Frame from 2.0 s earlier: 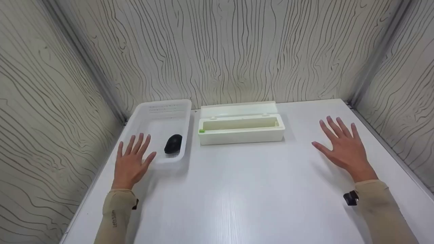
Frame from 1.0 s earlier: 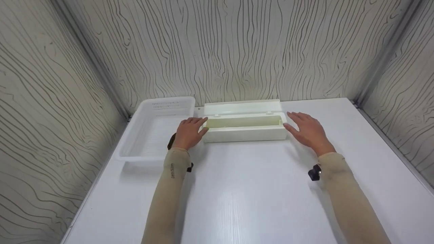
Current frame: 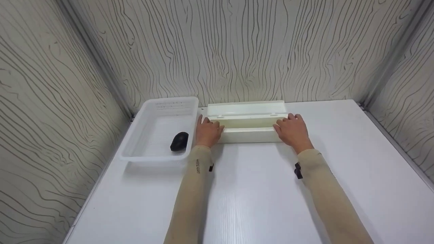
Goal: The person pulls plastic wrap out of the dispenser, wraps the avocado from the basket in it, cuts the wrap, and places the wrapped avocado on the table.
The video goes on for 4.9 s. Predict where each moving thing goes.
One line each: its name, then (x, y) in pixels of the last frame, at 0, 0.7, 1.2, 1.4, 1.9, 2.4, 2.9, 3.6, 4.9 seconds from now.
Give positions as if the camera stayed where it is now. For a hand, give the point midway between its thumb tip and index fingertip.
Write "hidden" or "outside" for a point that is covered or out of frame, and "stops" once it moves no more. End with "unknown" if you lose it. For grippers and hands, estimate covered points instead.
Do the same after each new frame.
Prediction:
clear plastic wrap: hidden (250, 123) (250, 123) (249, 123) (249, 122) (248, 121) (248, 120) (248, 117) (249, 109)
left hand: (226, 132) (224, 131) (223, 129) (223, 128) (222, 127) (221, 123) (221, 120) (220, 115) (218, 100)
right hand: (283, 131) (286, 129) (287, 127) (286, 127) (286, 125) (286, 122) (287, 118) (287, 113) (292, 96)

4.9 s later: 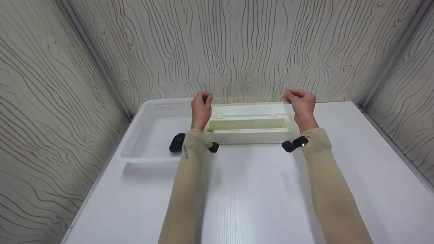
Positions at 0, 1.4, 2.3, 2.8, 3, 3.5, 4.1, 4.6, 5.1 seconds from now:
clear plastic wrap: (248, 110) (250, 115) (251, 144) (250, 150) stops
left hand: (217, 102) (215, 110) (215, 156) (216, 169) (216, 171) (217, 175) (221, 179) (218, 142) (217, 141)
right hand: (291, 97) (296, 105) (299, 154) (297, 167) (295, 170) (293, 175) stops

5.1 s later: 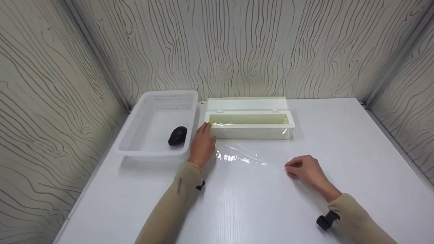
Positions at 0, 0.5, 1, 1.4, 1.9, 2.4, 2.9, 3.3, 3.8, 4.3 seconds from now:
clear plastic wrap: (252, 146) (252, 146) (251, 147) (252, 146) (251, 146) (251, 144) (252, 140) (251, 134) (250, 127) (251, 124)
left hand: (217, 136) (216, 138) (219, 145) (219, 147) (221, 138) (221, 138) (221, 131) (219, 126) (220, 120) (220, 116)
right hand: (291, 174) (291, 175) (295, 168) (294, 144) (287, 136) (288, 137) (290, 132) (289, 125) (290, 121) (290, 115)

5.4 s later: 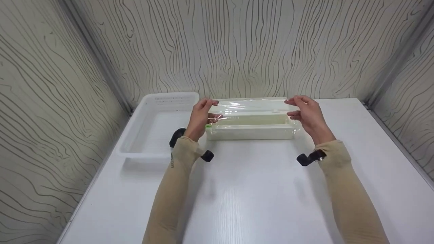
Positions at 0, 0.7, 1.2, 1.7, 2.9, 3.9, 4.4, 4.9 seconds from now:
clear plastic wrap: (252, 119) (253, 143) (254, 161) (254, 160) (254, 159) (254, 153) (254, 149) (252, 143)
left hand: (220, 109) (220, 140) (220, 164) (219, 170) (218, 151) (222, 135) (221, 132) (221, 127)
right hand: (297, 104) (297, 133) (297, 159) (295, 168) (296, 145) (288, 133) (291, 128) (292, 124)

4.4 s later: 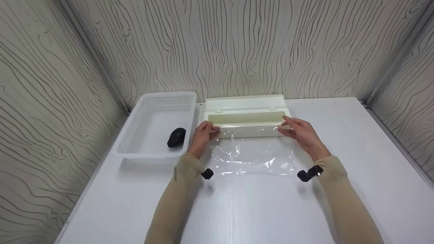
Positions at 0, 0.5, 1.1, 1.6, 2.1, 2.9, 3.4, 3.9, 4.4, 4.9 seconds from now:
clear plastic wrap: (252, 148) (250, 143) (250, 142) (251, 146) (251, 146) (250, 143) (248, 138) (249, 130) (249, 131) (252, 142)
left hand: (219, 131) (219, 127) (220, 128) (222, 142) (223, 146) (221, 132) (219, 125) (219, 116) (221, 119) (220, 138)
right hand: (289, 128) (290, 123) (293, 124) (291, 132) (282, 132) (285, 123) (285, 120) (285, 115) (285, 114) (284, 121)

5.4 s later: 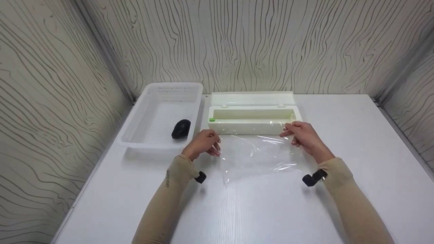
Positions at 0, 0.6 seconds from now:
left hand: (225, 146) (223, 134)

